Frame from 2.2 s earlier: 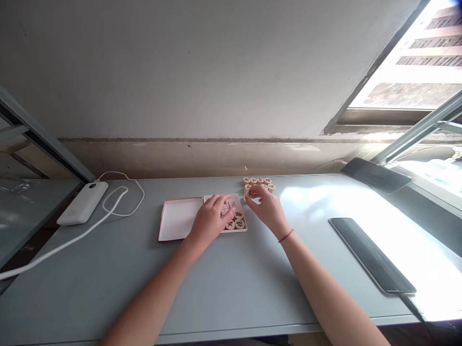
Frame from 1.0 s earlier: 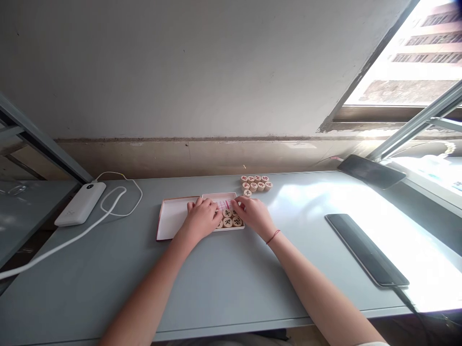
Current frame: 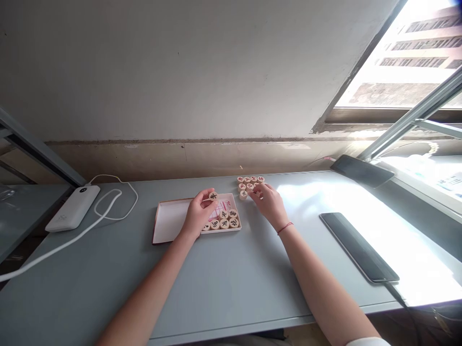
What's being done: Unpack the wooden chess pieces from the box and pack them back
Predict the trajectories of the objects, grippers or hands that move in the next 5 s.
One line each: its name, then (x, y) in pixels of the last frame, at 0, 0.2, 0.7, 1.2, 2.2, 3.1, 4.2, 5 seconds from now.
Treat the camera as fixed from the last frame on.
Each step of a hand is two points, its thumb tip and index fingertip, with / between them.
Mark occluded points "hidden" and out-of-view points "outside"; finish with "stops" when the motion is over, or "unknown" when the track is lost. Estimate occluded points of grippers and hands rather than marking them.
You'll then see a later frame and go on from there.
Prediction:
round wooden chess piece: (214, 196) (218, 198) (222, 203) (244, 194) stops
round wooden chess piece: hidden hidden hidden hidden (230, 207) (254, 184) (260, 195) (261, 194)
round wooden chess piece: hidden hidden hidden hidden (221, 212) (214, 193) hidden hidden
left hand: (217, 201)/(214, 191) (222, 203)/(219, 193) (227, 204)/(229, 196) (244, 198)/(240, 193) (222, 209)/(219, 218) (215, 197)/(212, 193) (199, 203)/(199, 197) (199, 205)/(204, 198)
right hand: (251, 192)/(253, 195) (251, 191)/(253, 199) (245, 197)/(244, 194) (255, 199)/(253, 194) (233, 202)/(233, 212) (255, 185)/(249, 181) (262, 195)/(261, 192) (262, 198)/(261, 194)

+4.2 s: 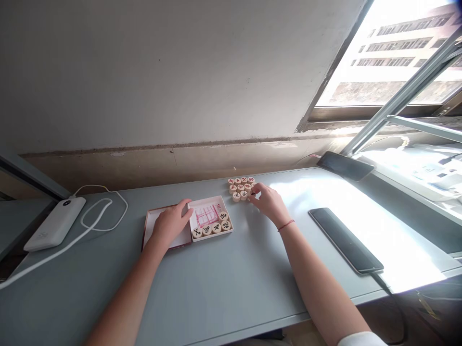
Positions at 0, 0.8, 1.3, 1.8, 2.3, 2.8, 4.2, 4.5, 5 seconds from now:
round wooden chess piece: hidden hidden hidden (216, 206) (210, 203) (216, 206) (257, 191) stops
round wooden chess piece: hidden hidden hidden (226, 209) (250, 185) (253, 192) stops
round wooden chess piece: hidden hidden hidden hidden hidden hidden (196, 233) (194, 232) (195, 223)
left hand: (190, 209)/(190, 203) (191, 210)/(196, 203) (223, 218)/(220, 221) (219, 207)/(218, 208) (212, 208)/(212, 202) (217, 213)/(216, 203) (195, 218)/(195, 226) (201, 230)/(202, 234) (199, 223)/(199, 225)
right hand: (253, 196)/(253, 193) (253, 199)/(252, 195) (229, 206)/(222, 211) (226, 210)/(220, 208) (250, 185)/(250, 185) (255, 188)/(254, 186) (225, 209)/(219, 207) stops

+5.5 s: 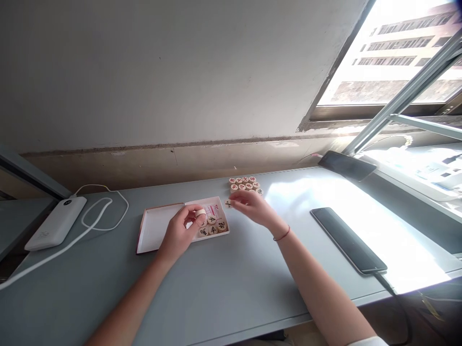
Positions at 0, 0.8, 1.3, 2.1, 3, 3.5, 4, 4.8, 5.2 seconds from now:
round wooden chess piece: (229, 203) (233, 203) (240, 206) (240, 201) stops
round wooden chess piece: hidden hidden hidden hidden (204, 220) (252, 206) (249, 203) stops
round wooden chess piece: hidden hidden hidden hidden hidden hidden (203, 232) (238, 200) (250, 198)
left hand: (204, 216)/(202, 211) (209, 220)/(209, 212) (207, 222)/(206, 217) (212, 229)/(210, 219) (207, 223)/(213, 217) (209, 229)/(207, 221) (210, 231)/(205, 232) (213, 221)/(214, 220) (212, 222)/(215, 223)
right hand: (230, 204)/(229, 205) (232, 203)/(238, 211) (240, 207)/(254, 211) (241, 207)/(250, 210) (226, 215)/(232, 217) (252, 206)/(259, 213) (249, 205)/(260, 212) (238, 204)/(239, 202) (250, 201)/(254, 203)

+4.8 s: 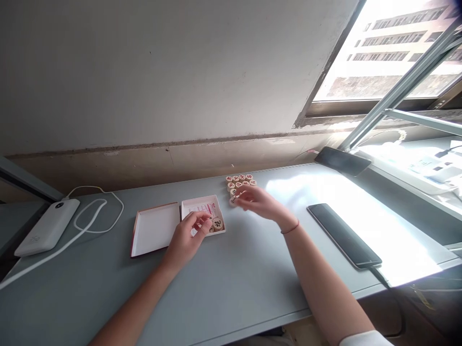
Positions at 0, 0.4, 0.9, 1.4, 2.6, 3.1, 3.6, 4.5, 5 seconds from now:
round wooden chess piece: (234, 199) (246, 197) stops
round wooden chess piece: hidden hidden hidden (210, 219) (255, 200) hidden hidden (252, 202) (252, 202)
round wooden chess piece: hidden hidden hidden hidden (206, 226) (234, 205) (252, 197) stops
left hand: (209, 221)/(210, 220) (208, 221)/(211, 223) (208, 220)/(213, 214) (209, 222)/(210, 218) (207, 227)/(207, 229) (207, 220)/(207, 221) (211, 223)/(213, 223) (219, 230)/(221, 225) (216, 228)/(219, 222)
right hand: (234, 202)/(235, 201) (247, 199)/(251, 201) (222, 213)/(213, 214) (219, 212)/(212, 213) (256, 198)/(258, 202) (230, 206)/(234, 208) (251, 193)/(253, 197) (220, 210)/(227, 221) (220, 224)/(224, 231)

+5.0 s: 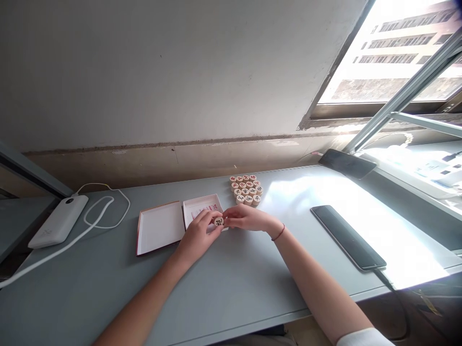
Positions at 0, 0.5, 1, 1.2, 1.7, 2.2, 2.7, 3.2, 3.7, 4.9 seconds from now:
white box base: (205, 215) (205, 215) (205, 215) (205, 215) (205, 215) (205, 215) (205, 216) (207, 216) (211, 200) (211, 199)
folded plastic chessboard sheet: (205, 211) (205, 211) (205, 211) (205, 211) (205, 211) (205, 211) (201, 219) (216, 206) (260, 221) (261, 218)
round wooden chess piece: (227, 221) (262, 191) (264, 199) (265, 200) hidden hidden hidden hidden hidden hidden
round wooden chess piece: (219, 221) (219, 223) (219, 222) (221, 224) (266, 195) stops
left hand: (220, 226)/(223, 220) (223, 227)/(222, 220) (223, 228)/(223, 220) (225, 229)/(224, 220) (219, 230)/(221, 225) (212, 221)/(214, 218) (184, 216)/(187, 209) (184, 218)/(190, 220) (192, 201)/(196, 202) (209, 234)/(206, 243)
right hand: (224, 222)/(228, 229) (262, 191)/(266, 193) (261, 193)/(266, 199) (225, 220)/(228, 226) (266, 191)/(280, 201) (264, 196)/(279, 203) (211, 211)/(205, 206) (230, 199)/(226, 200) (260, 211)/(257, 207) (221, 232)/(231, 241)

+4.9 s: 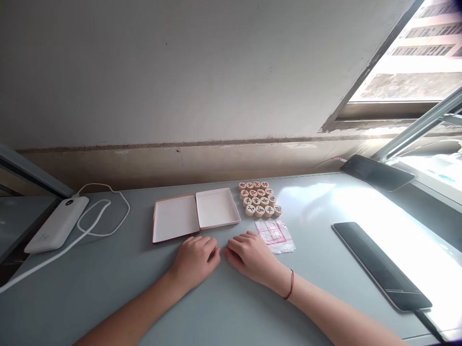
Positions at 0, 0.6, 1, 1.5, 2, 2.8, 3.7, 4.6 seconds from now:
white box base: (217, 208) (217, 208) (217, 208) (217, 208) (217, 208) (225, 231) (228, 253) (232, 250)
folded plastic chessboard sheet: (275, 235) (275, 235) (275, 235) (275, 235) (273, 239) (259, 247) (227, 255) (226, 262)
round wooden chess piece: (243, 185) (243, 185) (243, 185) (243, 185) (243, 185) (243, 185) (243, 185) (225, 197)
left hand: (214, 250)/(211, 259) (214, 251)/(212, 259) (214, 251)/(211, 259) (214, 250)/(211, 258) (209, 233)/(214, 224) (210, 259)/(216, 261) (220, 274)/(222, 264) (205, 231)/(206, 232)
right hand: (228, 249)/(239, 260) (229, 250)/(240, 262) (229, 250)/(240, 261) (230, 254)/(241, 264) (268, 241)/(279, 241) (262, 245)/(266, 252) (221, 253)/(218, 239) (225, 202)/(221, 196)

